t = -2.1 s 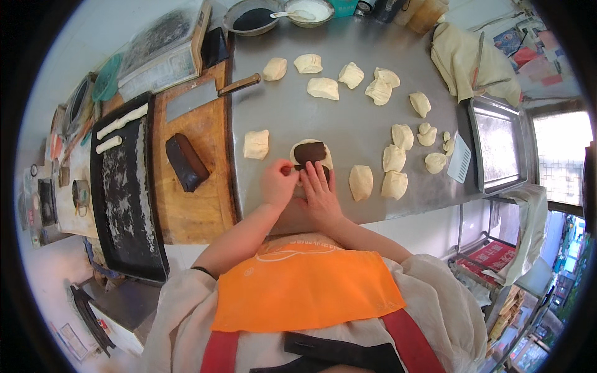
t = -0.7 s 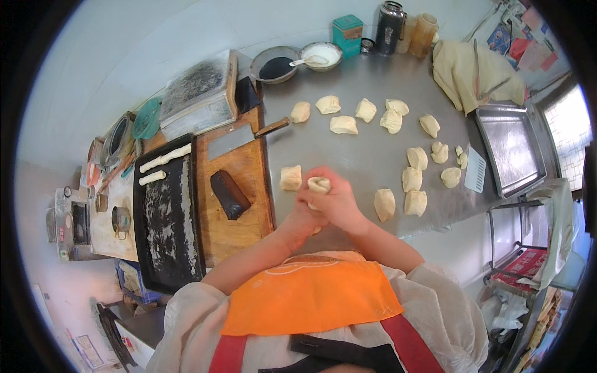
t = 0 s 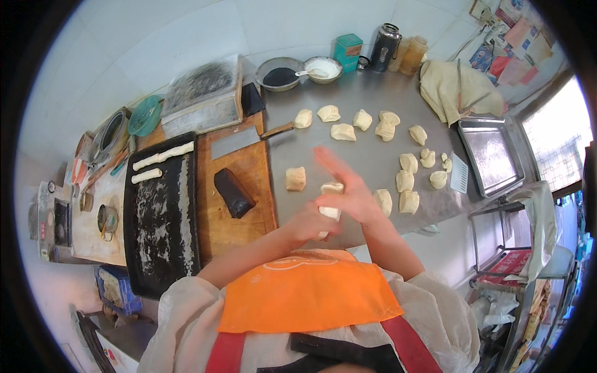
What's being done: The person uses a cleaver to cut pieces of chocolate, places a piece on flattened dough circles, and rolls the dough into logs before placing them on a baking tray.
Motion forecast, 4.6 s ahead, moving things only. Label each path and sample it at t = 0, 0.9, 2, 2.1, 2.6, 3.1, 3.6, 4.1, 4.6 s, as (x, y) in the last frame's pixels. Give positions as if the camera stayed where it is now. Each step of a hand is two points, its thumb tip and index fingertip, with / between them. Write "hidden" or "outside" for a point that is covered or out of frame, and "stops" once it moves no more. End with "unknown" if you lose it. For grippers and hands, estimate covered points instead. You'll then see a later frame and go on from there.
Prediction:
pale dough piece with chocolate filling: (329, 207) (337, 201) (340, 206) (339, 206) (332, 207) (330, 212) (329, 217) (331, 229) (333, 227)
left hand: (339, 229)/(339, 217) (338, 223)/(338, 218) (341, 227)/(335, 216) (336, 230)/(333, 215) (323, 224)/(315, 208) (331, 229)/(323, 203) (340, 221)/(329, 197) (328, 244)/(322, 217) (342, 243)/(333, 216)
right hand: (317, 183)/(312, 166) (327, 191)/(329, 184) (351, 174)/(347, 169) (349, 176)/(346, 171) (346, 194)/(352, 182) (332, 233)/(334, 203) (323, 232)/(324, 203) (335, 245)/(334, 215) (338, 250)/(335, 225)

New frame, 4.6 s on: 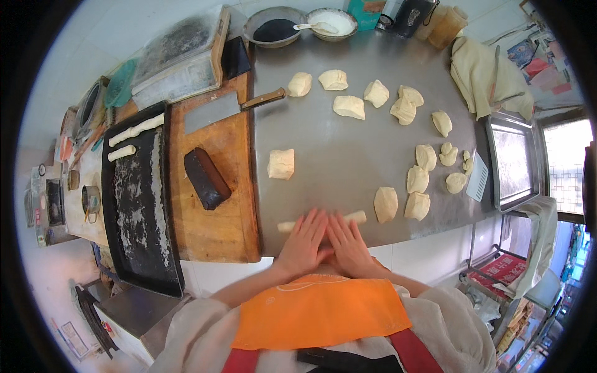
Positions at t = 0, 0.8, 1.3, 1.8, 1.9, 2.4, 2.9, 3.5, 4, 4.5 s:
pale dough piece with chocolate filling: (323, 222) (320, 205) (308, 206) (193, 188) (176, 180) (155, 155) (157, 141) (159, 143) (163, 144) (156, 141)
left hand: (331, 242)/(324, 211) (298, 220)/(286, 188) (272, 209)/(272, 201) (158, 194)/(163, 189) (146, 190)/(149, 181) (146, 168)/(141, 153) (146, 153)/(140, 137) (145, 153)/(144, 142) (146, 137)/(147, 126) (170, 149)/(164, 127)
right hand: (327, 248)/(327, 219) (343, 214)/(343, 182) (331, 200)/(327, 193) (212, 178)/(212, 183) (194, 175)/(192, 171) (167, 158)/(165, 148) (170, 148)/(164, 137) (176, 143)/(171, 136) (180, 118)/(175, 116) (222, 135)/(217, 127)

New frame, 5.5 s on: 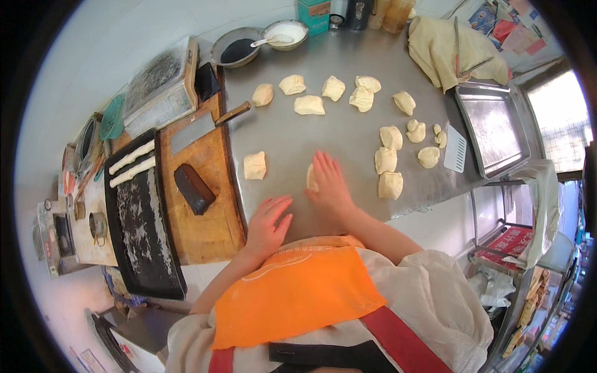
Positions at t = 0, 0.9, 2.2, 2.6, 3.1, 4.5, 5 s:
cleaver with wooden handle: (205, 128) (205, 128) (205, 128) (205, 128) (205, 128) (195, 191) (196, 191)
left hand: (287, 215)/(287, 199) (311, 187)/(306, 161) (309, 194)/(310, 165) (305, 231)/(313, 203) (231, 206)/(222, 186) (195, 197)/(192, 185) (194, 197)/(191, 183)
right hand: (307, 189)/(314, 159) (310, 198)/(308, 163) (321, 207)/(319, 172) (324, 232)/(316, 200) (253, 165)/(243, 145) (213, 227)/(219, 225) (216, 230)/(223, 224)

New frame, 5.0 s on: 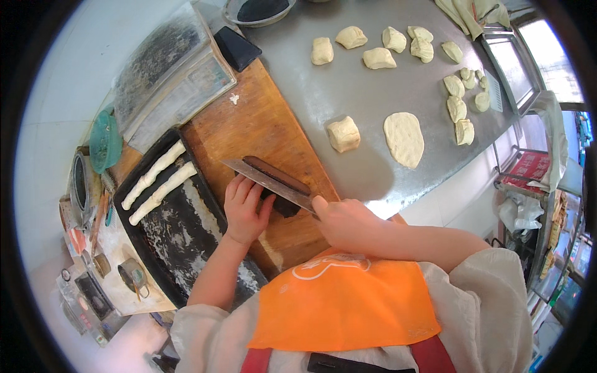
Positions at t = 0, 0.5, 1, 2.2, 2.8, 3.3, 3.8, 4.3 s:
cleaver with wooden handle: (281, 189) (283, 188) (291, 190) (282, 100) stops
dark chocolate slice: (277, 174) (277, 174) (277, 174) (302, 166) (404, 126) (395, 128) (397, 131) (398, 134)
left hand: (270, 197)/(263, 182) (272, 196)/(265, 180) (272, 197)/(266, 181) (301, 169)/(287, 151) (395, 139)/(393, 117) (407, 149)/(401, 122) (399, 177)/(396, 145) (385, 158)/(382, 138)
right hand: (324, 227)/(330, 217) (322, 222)/(330, 212) (333, 221)/(339, 214) (319, 180)/(302, 144) (409, 126)/(400, 114) (418, 129)/(416, 121) (402, 159)/(404, 132) (414, 150)/(414, 135)

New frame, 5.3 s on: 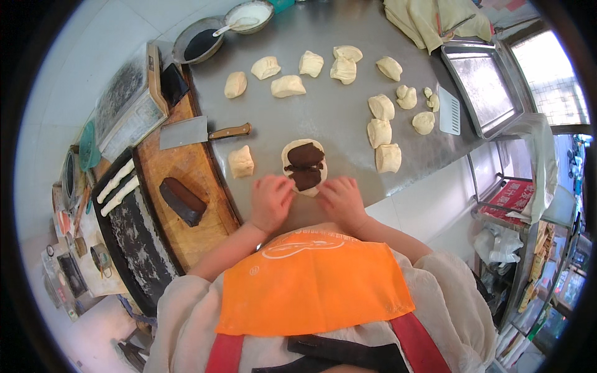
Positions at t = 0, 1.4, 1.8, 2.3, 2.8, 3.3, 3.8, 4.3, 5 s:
pale dough piece: (305, 168) (306, 138) (318, 170) (326, 175) (337, 187) (326, 168) (333, 183) (320, 169) (332, 177)
left hand: (293, 194)/(293, 182) (317, 148)/(309, 121) (318, 176)/(333, 160) (342, 194)/(338, 177) (350, 204)/(349, 186) (336, 194)/(331, 177) (345, 208)/(340, 193) (338, 195)/(332, 179) (338, 196)/(333, 184)
right hand: (320, 198)/(321, 184) (345, 167)/(347, 160) (332, 167)/(320, 144) (314, 174)/(304, 162) (325, 168)/(319, 163) (344, 148)/(328, 115) (324, 155)/(307, 136) (319, 183)/(304, 161) (323, 149)/(322, 141)

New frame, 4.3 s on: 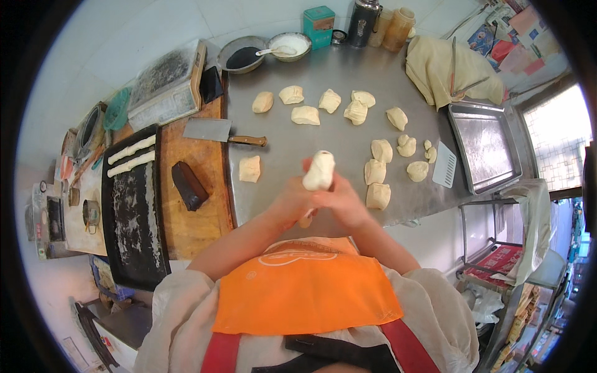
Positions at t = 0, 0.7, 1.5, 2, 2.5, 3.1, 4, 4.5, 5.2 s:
pale dough piece: (315, 185) (324, 194) (310, 191) (313, 211) (315, 215) (310, 205) (304, 190) stops
left hand: (326, 213)/(324, 198) (326, 214)/(324, 203) (326, 190)/(314, 164) (300, 235)/(305, 206) (315, 225)/(312, 197) (333, 215)/(321, 184) (292, 204)/(281, 172) (331, 192)/(332, 174) (327, 193)/(328, 181)
right hand: (312, 194)/(304, 175) (321, 168)/(322, 162) (305, 200)/(302, 174) (325, 236)/(323, 204) (315, 230)/(318, 201) (308, 217)/(315, 183) (350, 201)/(358, 180) (348, 181)/(349, 180) (331, 191)/(339, 179)

